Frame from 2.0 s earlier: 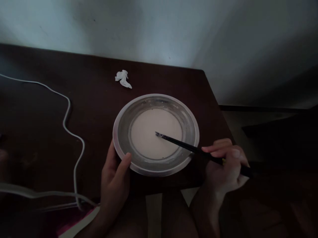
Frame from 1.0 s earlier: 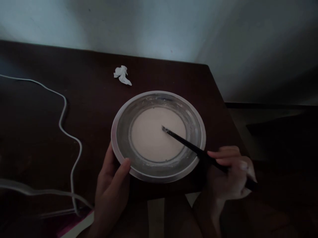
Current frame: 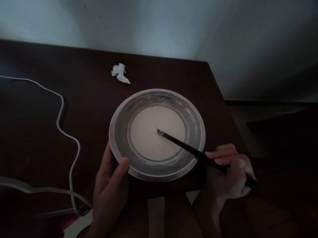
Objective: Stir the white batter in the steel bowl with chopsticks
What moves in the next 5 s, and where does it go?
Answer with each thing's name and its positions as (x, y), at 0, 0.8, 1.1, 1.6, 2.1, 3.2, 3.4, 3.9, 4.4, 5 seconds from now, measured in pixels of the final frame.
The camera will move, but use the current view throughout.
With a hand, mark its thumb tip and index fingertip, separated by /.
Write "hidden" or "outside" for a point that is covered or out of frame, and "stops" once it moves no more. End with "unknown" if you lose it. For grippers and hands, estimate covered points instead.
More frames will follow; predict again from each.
pair of black chopsticks: (205, 158) (195, 157) (197, 157) (206, 155) (195, 156) (207, 153) (199, 159) (207, 154) (198, 157) (204, 161)
right hand: (230, 158)/(212, 165) (223, 157)/(208, 165) (226, 157)/(210, 164) (230, 158)/(213, 164) (223, 158)/(208, 164) (231, 155)/(215, 163) (226, 156)/(211, 165) (233, 158)/(216, 164) (223, 154)/(208, 164) (229, 158)/(213, 166)

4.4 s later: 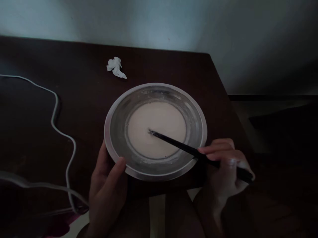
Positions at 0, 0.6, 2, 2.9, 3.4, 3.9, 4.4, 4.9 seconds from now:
pair of black chopsticks: (200, 155) (206, 159) (201, 148) (199, 152) (208, 160) (206, 149) (205, 159) (208, 150)
right hand: (227, 152)/(210, 162) (233, 156)/(216, 165) (228, 152)/(213, 159) (225, 153)/(211, 160) (234, 157)/(215, 166) (230, 152)/(214, 159) (233, 158)/(214, 167) (235, 152)/(217, 160)

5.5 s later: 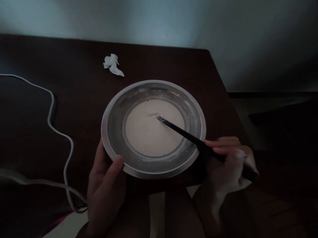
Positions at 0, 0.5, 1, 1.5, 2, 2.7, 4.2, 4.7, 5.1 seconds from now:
pair of black chopsticks: (207, 149) (200, 156) (209, 153) (199, 157) (208, 150) (205, 151) (195, 153) (211, 159) (203, 161)
right hand: (233, 151)/(215, 159) (229, 155)/(211, 163) (233, 153)/(215, 162) (224, 154)/(208, 163) (234, 151)/(215, 160) (233, 154)/(214, 161) (225, 155)/(208, 162) (236, 158)/(215, 166) (228, 157)/(211, 166)

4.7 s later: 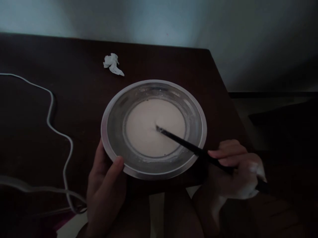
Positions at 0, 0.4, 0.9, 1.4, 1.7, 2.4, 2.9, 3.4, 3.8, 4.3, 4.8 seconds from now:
pair of black chopsticks: (211, 159) (203, 162) (208, 153) (209, 163) (212, 162) (207, 159) (191, 139) (206, 136) (207, 149) (191, 147) (206, 152)
left hand: (125, 152)/(108, 129) (124, 152)/(108, 131) (123, 152)/(108, 130) (124, 152)/(109, 129) (125, 153)/(110, 130) (128, 156)/(116, 131) (116, 154)/(116, 132) (113, 158)/(115, 132) (112, 157)/(112, 134) (115, 158)/(115, 138) (114, 158)/(109, 139)
right hand: (237, 158)/(216, 166) (228, 157)/(211, 166) (237, 161)/(216, 167) (237, 158)/(213, 166) (236, 157)/(213, 165) (249, 157)/(217, 165) (244, 126)/(214, 137) (257, 130)/(223, 139) (259, 143)/(227, 153) (231, 146)/(207, 150) (242, 159)/(216, 154)

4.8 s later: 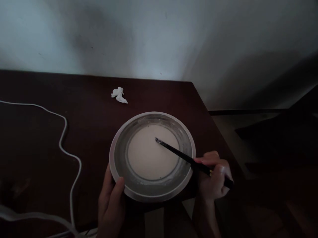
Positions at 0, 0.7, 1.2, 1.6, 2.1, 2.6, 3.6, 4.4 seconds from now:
pair of black chopsticks: (194, 163) (193, 167) (185, 163) (191, 162) (189, 171) (195, 163) (196, 166) (186, 164)
left hand: (122, 172)/(115, 157) (123, 173)/(118, 154) (121, 174)/(113, 156) (124, 171)/(117, 156) (125, 172)/(116, 157) (126, 172)/(116, 157) (124, 173)/(122, 160) (124, 172)/(124, 163)
right hand: (218, 166)/(201, 164) (215, 168)/(198, 168) (208, 168)/(193, 165) (212, 168)/(196, 165) (216, 171)/(200, 167) (216, 169)/(200, 166) (218, 170)/(201, 169) (212, 169)/(198, 169)

